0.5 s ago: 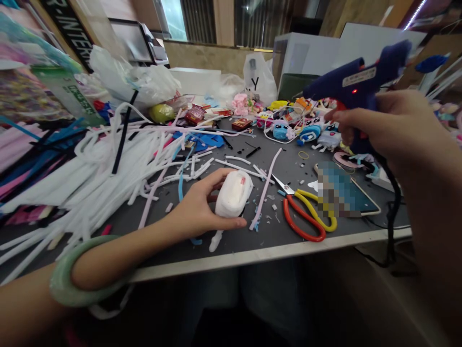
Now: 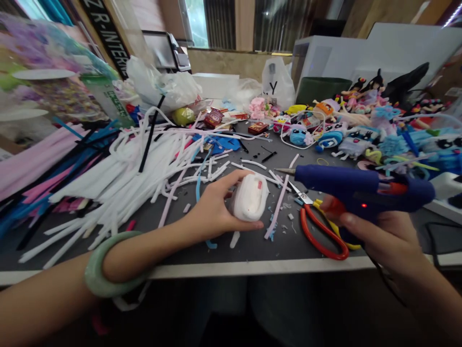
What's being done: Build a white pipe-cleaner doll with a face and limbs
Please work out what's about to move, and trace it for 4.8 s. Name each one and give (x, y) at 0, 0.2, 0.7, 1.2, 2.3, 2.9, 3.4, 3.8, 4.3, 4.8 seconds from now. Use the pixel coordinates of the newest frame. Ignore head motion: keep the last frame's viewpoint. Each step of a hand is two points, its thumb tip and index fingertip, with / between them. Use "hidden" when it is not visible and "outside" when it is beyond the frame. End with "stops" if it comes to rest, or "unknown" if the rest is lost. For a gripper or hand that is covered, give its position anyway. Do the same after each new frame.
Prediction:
blue hot glue gun: (363, 194) (340, 200) (333, 205) (334, 206) (333, 215) (331, 217) (332, 217) (334, 218) (335, 220) (337, 225)
left hand: (263, 226)/(256, 180) (263, 229)/(258, 182) (264, 235)/(262, 186) (264, 237)/(263, 187) (264, 235)/(262, 187) stops
right hand: (331, 215)/(324, 207) (320, 222)/(310, 219) (312, 223)/(309, 226) (313, 224)/(313, 233) (315, 234)/(313, 240) (313, 239)/(304, 233) (317, 237)/(312, 245) (317, 239)/(312, 244) (317, 242)/(314, 247) (320, 248)/(317, 253)

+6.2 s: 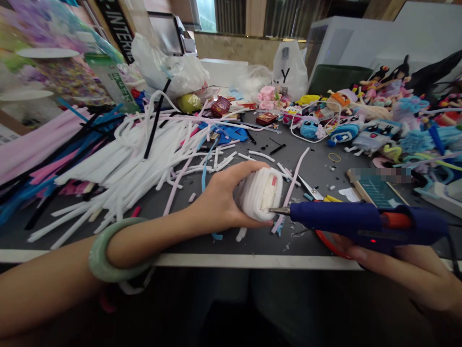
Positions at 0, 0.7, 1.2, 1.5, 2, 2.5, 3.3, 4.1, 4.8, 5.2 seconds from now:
blue hot glue gun: (369, 225) (373, 222) (373, 222) (375, 220) (378, 222) (382, 221) (383, 219) (379, 220) (378, 224) (376, 224)
left hand: (270, 222)/(270, 175) (270, 223)/(271, 175) (270, 223)/(270, 175) (270, 224)/(272, 176) (271, 223)/(274, 176) (271, 224)/(274, 177) (272, 227)/(277, 179) stops
right hand: (344, 247)/(331, 235) (342, 245)/(334, 234) (344, 244)/(335, 235) (343, 243)/(337, 235) (343, 245)/(333, 238) (345, 244)/(335, 235) (344, 239)/(332, 227) stops

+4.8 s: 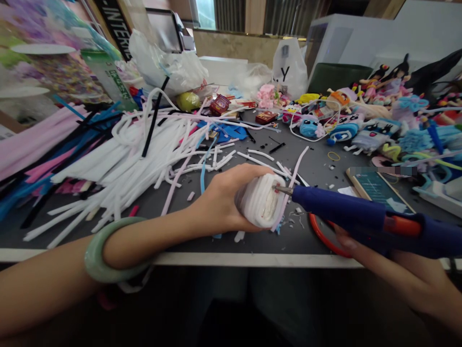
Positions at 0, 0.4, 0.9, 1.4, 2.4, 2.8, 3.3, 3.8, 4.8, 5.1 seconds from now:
blue hot glue gun: (377, 223) (375, 223) (374, 225) (378, 227) (375, 217) (375, 230) (382, 231) (388, 225) (369, 219) (369, 222)
right hand: (339, 239)/(333, 237) (340, 240)/(335, 238) (339, 240)/(333, 239) (344, 247)/(334, 235) (338, 240)/(330, 229) (342, 251)/(334, 240) (348, 252)/(339, 241) (351, 246)/(341, 234) (338, 239)/(329, 232) (339, 241)/(329, 237)

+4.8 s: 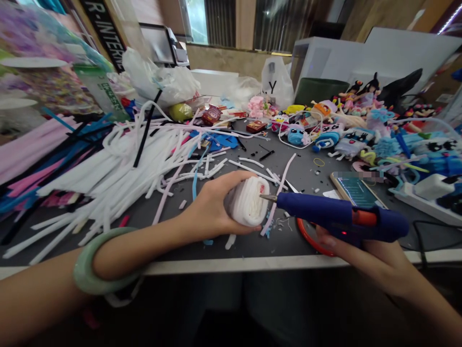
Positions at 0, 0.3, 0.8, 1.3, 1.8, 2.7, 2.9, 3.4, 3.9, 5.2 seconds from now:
white pipe-cleaner doll body: (248, 201) (249, 202) (249, 202) (249, 201) (249, 201) (249, 204) (250, 205) (252, 207) (253, 231) (249, 240)
blue hot glue gun: (344, 219) (343, 221) (342, 223) (347, 220) (345, 223) (342, 214) (340, 211) (352, 208) (311, 143) hidden
left hand: (258, 226)/(259, 182) (257, 226)/(259, 182) (257, 226)/(259, 181) (258, 226)/(259, 182) (257, 226)/(259, 182) (257, 227)/(259, 181) (258, 229)/(260, 182) (258, 234)/(261, 186) (252, 260)/(268, 208) (250, 261)/(269, 213)
right hand: (318, 238)/(312, 233) (319, 240)/(312, 237) (318, 241)/(316, 238) (322, 242)/(311, 231) (322, 245)/(316, 242) (328, 238)/(320, 235) (326, 233)/(319, 231) (343, 230)/(329, 229) (310, 157)/(313, 175) (264, 172)/(267, 172)

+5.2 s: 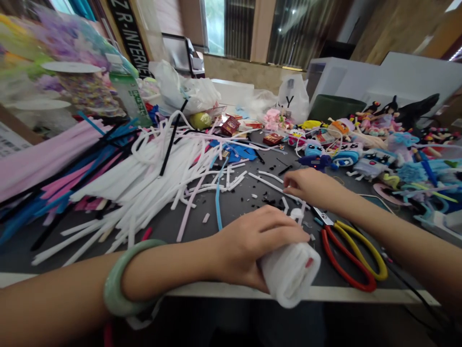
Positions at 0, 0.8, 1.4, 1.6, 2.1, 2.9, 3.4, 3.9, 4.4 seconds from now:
white pipe-cleaner doll body: (289, 270) (286, 249) (286, 245) (286, 244) (287, 242) (297, 242) (302, 254) (302, 257) (301, 258)
short white pipe cleaner: (271, 175) (264, 168) (276, 170) (279, 163) (284, 167) (359, 185) (314, 244) (315, 249) (320, 251)
left hand: (289, 293)/(312, 243) (289, 279)/(300, 225) (289, 276)/(299, 222) (291, 278)/(300, 221) (291, 277)/(300, 219) (299, 292)/(297, 220) (293, 305)/(317, 234) (295, 310)/(317, 235) (294, 311)/(317, 237)
right hand: (287, 190)/(289, 189) (271, 169)/(267, 172) (269, 167)/(283, 172) (274, 172)/(288, 168) (284, 165)/(291, 167) (373, 202)/(369, 185) (358, 247)/(331, 252) (364, 252)/(335, 260) (364, 260)/(335, 270)

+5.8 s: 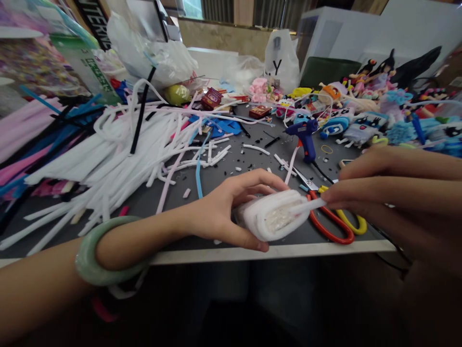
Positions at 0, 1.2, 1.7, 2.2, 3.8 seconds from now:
white pipe-cleaner doll body: (275, 215) (275, 218) (276, 219) (270, 202) (263, 181)
short white pipe cleaner: (308, 205) (316, 197) (315, 197) (311, 150) (284, 111)
red and yellow scissors: (328, 209) (328, 209) (328, 209) (328, 209) (375, 207)
left hand: (264, 263)/(292, 195) (265, 264)/(291, 187) (262, 262)/(287, 184) (265, 249)/(272, 166) (271, 215)/(268, 172)
right hand: (356, 194)/(333, 207) (316, 200)/(316, 196) (315, 199)/(311, 198) (392, 180)/(372, 185) (363, 207)/(389, 221)

